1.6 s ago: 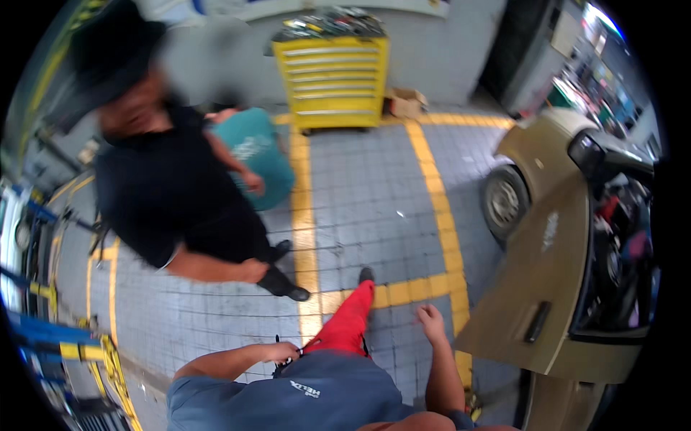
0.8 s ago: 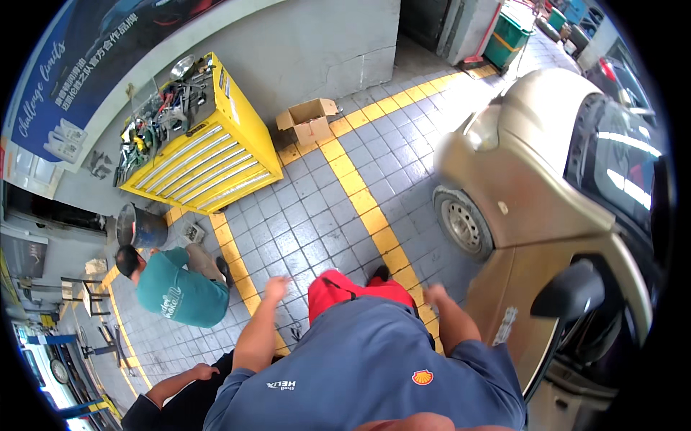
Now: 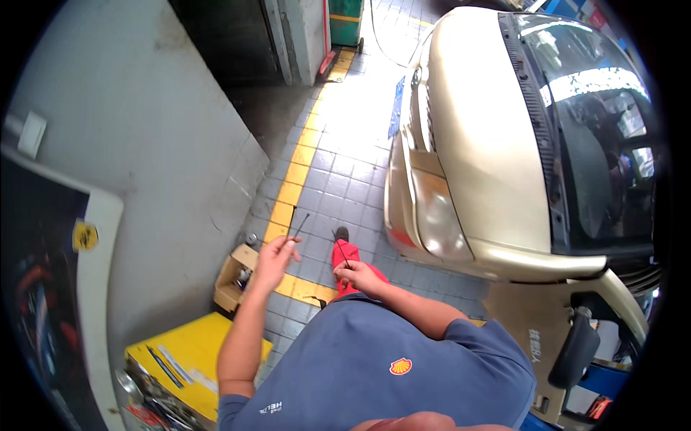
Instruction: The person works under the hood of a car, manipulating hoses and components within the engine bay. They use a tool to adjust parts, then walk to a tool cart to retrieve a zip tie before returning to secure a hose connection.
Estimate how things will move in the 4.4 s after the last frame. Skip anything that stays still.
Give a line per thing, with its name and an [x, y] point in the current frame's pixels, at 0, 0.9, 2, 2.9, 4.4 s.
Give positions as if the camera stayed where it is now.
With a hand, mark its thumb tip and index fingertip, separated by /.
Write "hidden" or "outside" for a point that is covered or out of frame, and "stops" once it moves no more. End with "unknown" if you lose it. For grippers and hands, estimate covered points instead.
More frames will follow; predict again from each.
black zip tie: [299, 227] [332, 46] outside outside hidden
black zip tie: [341, 250] [356, 43] outside outside hidden
left hand: [289, 244]/[297, 243] [327, 49]/[330, 54] outside outside [529, 35]/[527, 34]
right hand: [339, 269]/[336, 271] [345, 47]/[342, 49] outside outside [525, 35]/[525, 37]

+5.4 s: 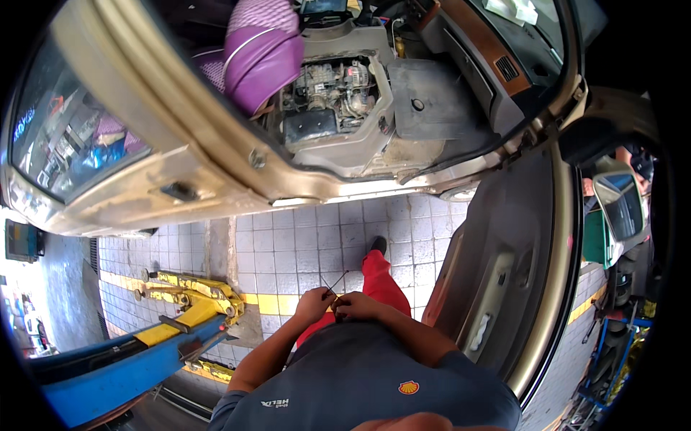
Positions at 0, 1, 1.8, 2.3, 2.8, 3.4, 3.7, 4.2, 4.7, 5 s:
black zip tie: [334, 284] [354, 144] [365, 117] [362, 122] [310, 122] stops
black zip tie: [329, 289] [422, 92] [403, 87] [379, 78] [352, 70] stops
left hand: [336, 296]/[331, 299] [355, 148]/[357, 154] [363, 121]/[361, 120] [359, 126]/[358, 124] [312, 126]/[307, 123] [337, 120]/[333, 125] [338, 128]/[337, 132] [333, 135]/[329, 139] [338, 127]/[334, 128] [342, 134]/[338, 134]
right hand: [341, 309]/[338, 309] [427, 96]/[425, 104] [403, 93]/[404, 93] [398, 59]/[394, 63] [358, 71]/[357, 70] stops

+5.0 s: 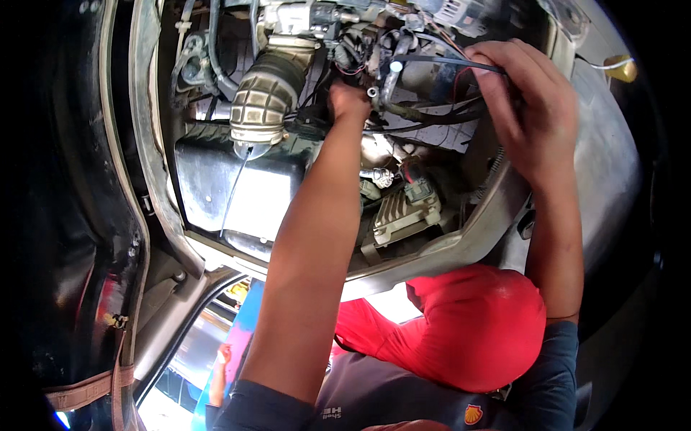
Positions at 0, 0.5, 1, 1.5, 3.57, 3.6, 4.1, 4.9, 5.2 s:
black zip tie: [448, 60] [442, 53] [417, 44] [457, 32] [394, 21] [393, 21] [417, 23] [383, 80] [382, 82]
left hand: [360, 96]/[351, 87] [368, 90]/[352, 82] [415, 164]/[411, 144] [415, 163]/[412, 146] [441, 191]/[435, 174] [442, 192]/[435, 176] [400, 190]/[397, 178] [367, 170]/[345, 159] [385, 168]/[365, 153]
right hand: [485, 70]/[482, 54] [479, 63]/[476, 47] [488, 61]/[486, 50] [499, 50]/[497, 28] [416, 57]/[419, 60] [416, 57]/[420, 60] [421, 71]/[428, 67] [422, 70]/[415, 65] [419, 71]/[422, 67]

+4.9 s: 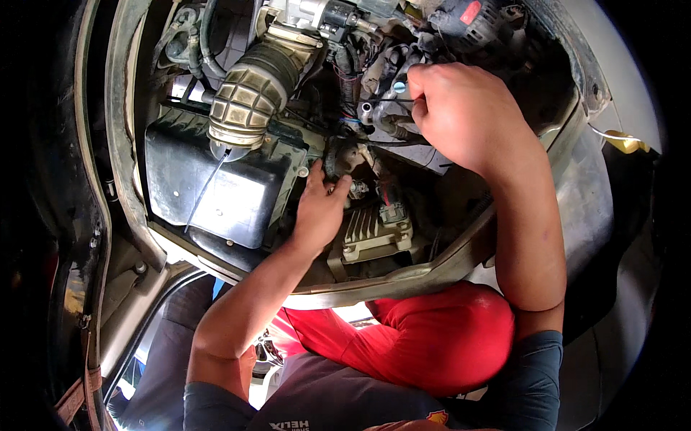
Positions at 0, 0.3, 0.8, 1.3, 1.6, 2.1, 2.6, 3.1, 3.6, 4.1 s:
black zip tie: [389, 100] [388, 102] [390, 96] [391, 93] [402, 90] [400, 115] [396, 105] stops
left hand: [346, 181]/[324, 164] [363, 180]/[345, 160] [384, 184]/[362, 145] [379, 173]/[351, 149] [369, 121]/[344, 98] [368, 83]/[358, 80] [325, 72]/[340, 84] [326, 78]/[334, 77] [324, 80]/[332, 81] [336, 82]/[341, 82]
right hand: [433, 101]/[425, 92] [430, 101]/[433, 97] [434, 102]/[437, 98] [430, 102]/[431, 98] [437, 104]/[432, 95] [436, 113]/[431, 107] [432, 109]/[433, 108] [433, 114]/[431, 111] [428, 112]/[427, 113] [429, 108]/[428, 104]

